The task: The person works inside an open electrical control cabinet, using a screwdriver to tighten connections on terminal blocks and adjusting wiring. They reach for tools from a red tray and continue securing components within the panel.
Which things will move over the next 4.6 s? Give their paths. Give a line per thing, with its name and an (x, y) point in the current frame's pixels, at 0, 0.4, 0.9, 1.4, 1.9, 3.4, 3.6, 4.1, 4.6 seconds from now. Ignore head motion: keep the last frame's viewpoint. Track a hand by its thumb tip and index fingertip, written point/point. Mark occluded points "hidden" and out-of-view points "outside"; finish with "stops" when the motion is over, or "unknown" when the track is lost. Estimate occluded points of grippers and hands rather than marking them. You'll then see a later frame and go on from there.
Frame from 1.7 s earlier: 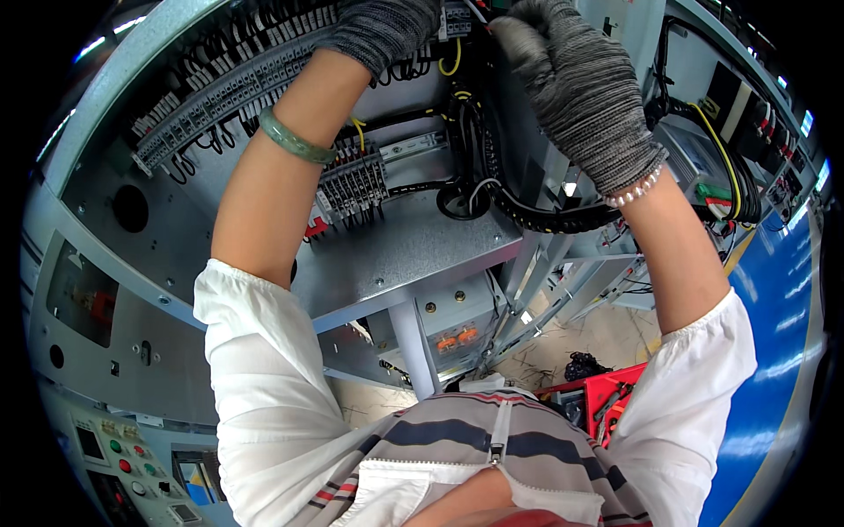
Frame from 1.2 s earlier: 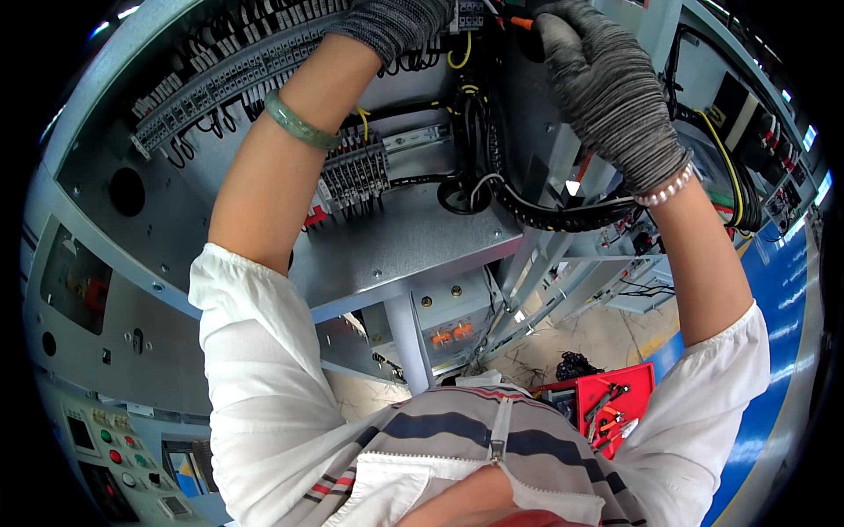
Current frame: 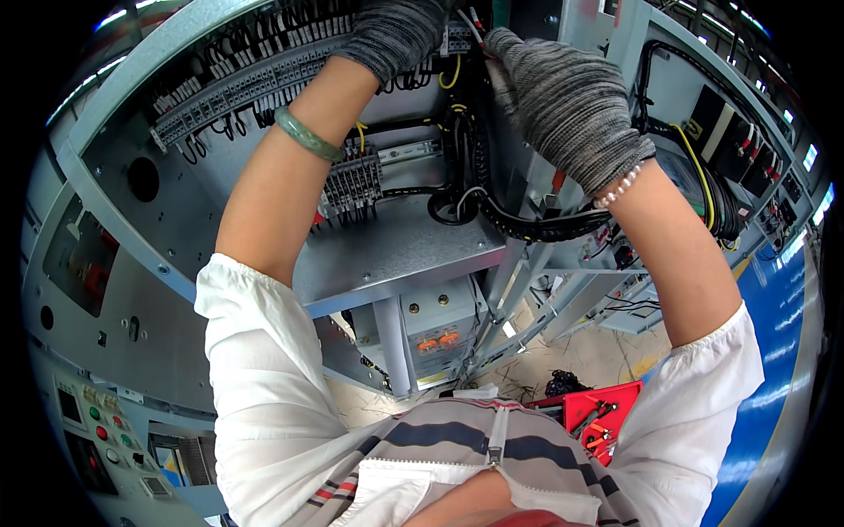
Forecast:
orange and black screwdriver: (488, 51) (500, 63) (516, 79) (531, 81) (511, 99) (519, 77) (511, 75) (497, 56) (513, 46)
right hand: (495, 64)/(502, 48) (481, 52)/(472, 57) (524, 86)/(504, 88) (539, 96)/(518, 94) (527, 116)/(505, 111) (520, 98)/(524, 81) (514, 91)/(521, 76) (501, 73)/(512, 54) (525, 53)/(510, 22)

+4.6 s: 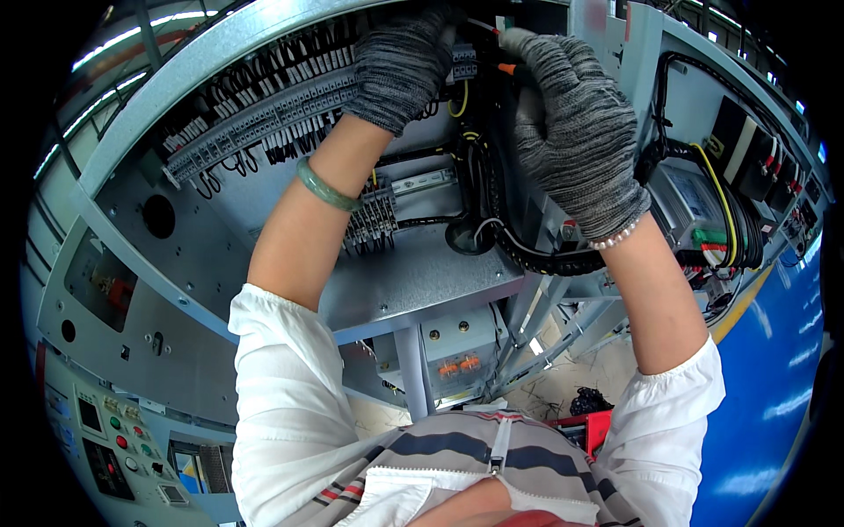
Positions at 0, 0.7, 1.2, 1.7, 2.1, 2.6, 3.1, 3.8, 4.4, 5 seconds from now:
right hand: (522, 75)/(501, 41) (516, 76)/(506, 41) (525, 96)/(525, 62) (528, 98)/(525, 66) (521, 95)/(511, 68) (517, 98)/(521, 65) (534, 106)/(508, 68) (546, 105)/(516, 71) (535, 106)/(512, 74) (538, 109)/(515, 76)

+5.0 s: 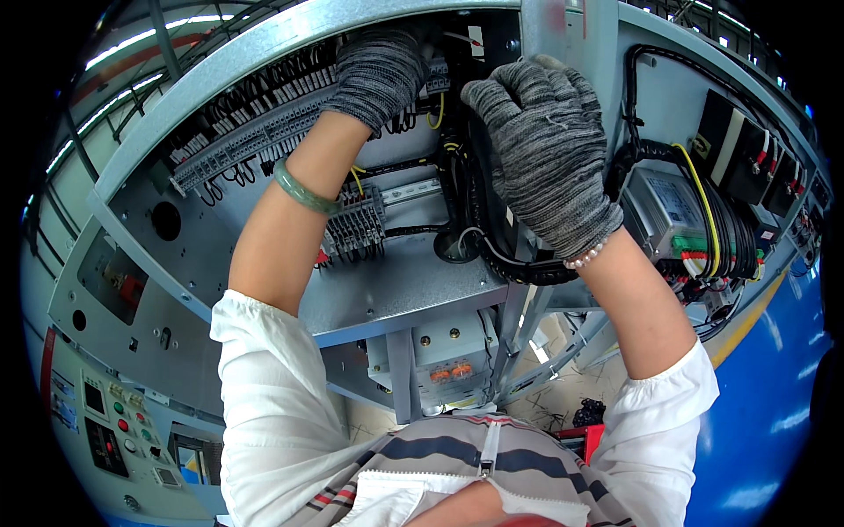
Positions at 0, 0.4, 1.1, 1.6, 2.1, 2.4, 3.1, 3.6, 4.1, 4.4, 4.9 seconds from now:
left hand: (426, 47)/(427, 44) (424, 45)/(417, 38) (421, 45)/(418, 42) (416, 41)/(417, 39) (400, 67)/(423, 56) (395, 75)/(415, 52) (392, 70)/(387, 55) (403, 69)/(391, 60) (401, 64)/(400, 53) (405, 73)/(393, 65) (399, 70)/(387, 61)
right hand: (495, 118)/(468, 88) (475, 114)/(457, 80) (489, 118)/(457, 87) (488, 128)/(460, 95) (477, 142)/(459, 113) (474, 136)/(461, 103) (473, 119)/(456, 96) (474, 126)/(454, 88) (459, 144)/(440, 115) (467, 138)/(447, 110) (463, 149)/(439, 110)

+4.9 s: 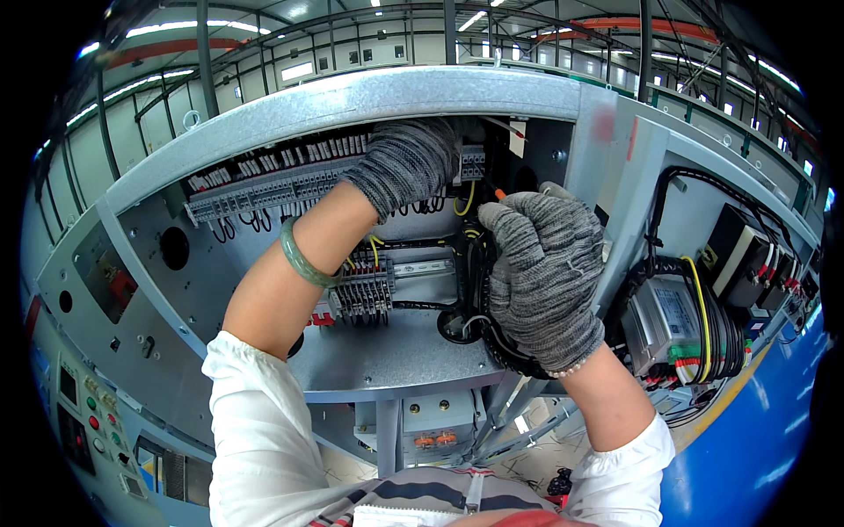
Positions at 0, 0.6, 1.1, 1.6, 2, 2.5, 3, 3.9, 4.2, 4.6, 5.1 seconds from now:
left hand: (443, 144)/(431, 130) (445, 147)/(473, 125) (453, 156)/(468, 130) (460, 159)/(465, 141) (472, 157)/(485, 137) (457, 144)/(478, 118) (456, 148)/(482, 121) (469, 154)/(487, 134) (467, 147)/(478, 132) (466, 145)/(482, 128) (458, 152)/(476, 129)
right hand: (501, 249)/(487, 209) (509, 235)/(493, 205) (511, 224)/(507, 198) (506, 202)/(506, 171) (512, 191)/(521, 162) (509, 205)/(510, 185) (517, 204)/(508, 185) (505, 208)/(514, 169) (512, 207)/(515, 173) (510, 198)/(524, 163) (507, 202)/(528, 171)

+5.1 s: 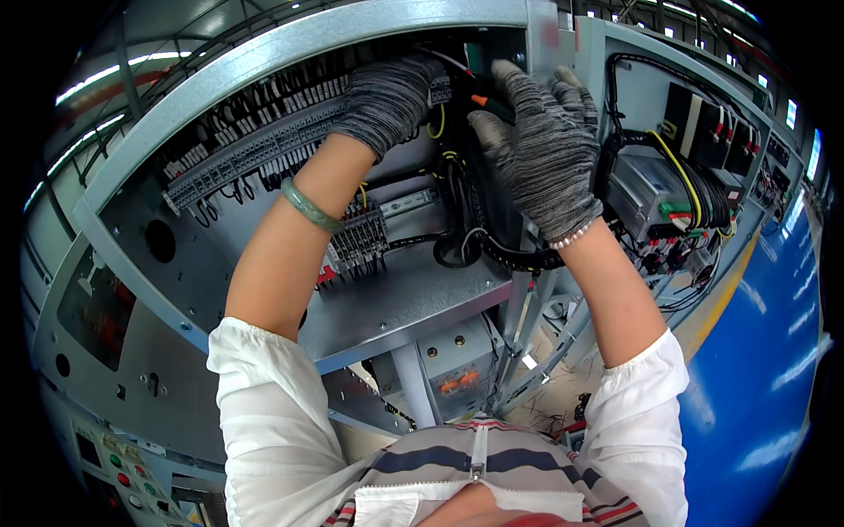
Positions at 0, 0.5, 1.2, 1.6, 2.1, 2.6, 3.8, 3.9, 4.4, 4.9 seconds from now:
left hand: (418, 88)/(430, 65) (419, 87)/(433, 66) (416, 81)/(431, 62) (421, 94)/(431, 73) (416, 87)/(431, 67) (426, 84)/(438, 65) (434, 84)/(440, 64) (437, 82)/(445, 61) (427, 88)/(438, 64) (427, 84)/(433, 63)
right hand: (482, 105)/(494, 76) (480, 118)/(483, 84) (483, 104)/(488, 80) (482, 102)/(488, 71) (473, 110)/(482, 75) (493, 99)/(494, 58) (495, 94)/(500, 81) (494, 99)/(499, 87) (495, 103)/(497, 94) (505, 108)/(498, 93)

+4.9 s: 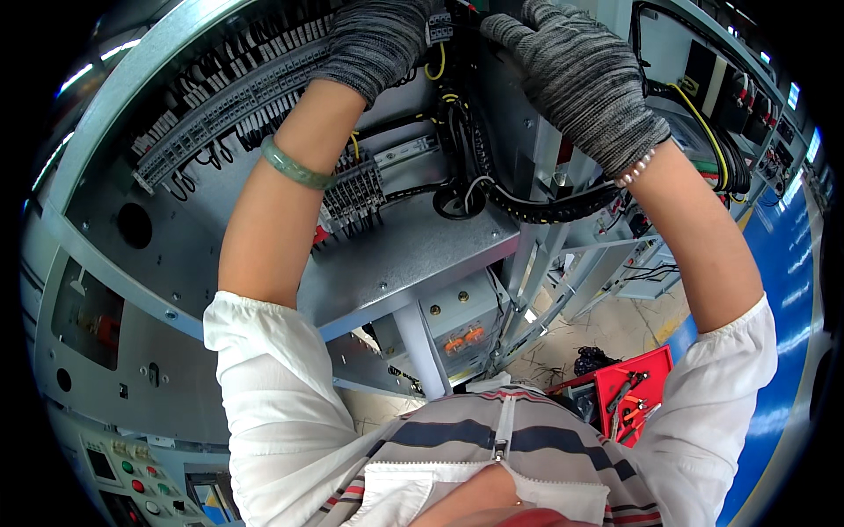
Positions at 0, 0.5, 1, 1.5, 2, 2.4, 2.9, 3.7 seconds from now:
orange and black screwdriver: (482, 32) (483, 33) (502, 59) (559, 87) (544, 91) (538, 76) (529, 52) (491, 38)
wire with white sleeve and red tip: (466, 4) outside outside outside hidden hidden hidden hidden
left hand: (422, 26)/(428, 5) (430, 24)/(433, 9) (417, 22)/(423, 0) outside outside outside outside outside
right hand: (518, 46)/(509, 31) (493, 36)/(501, 32) (507, 71)/(514, 52) (575, 103)/(570, 85) (565, 110)/(559, 86) (553, 97)/(555, 69) (542, 71)/(543, 49) (497, 49)/(509, 36)

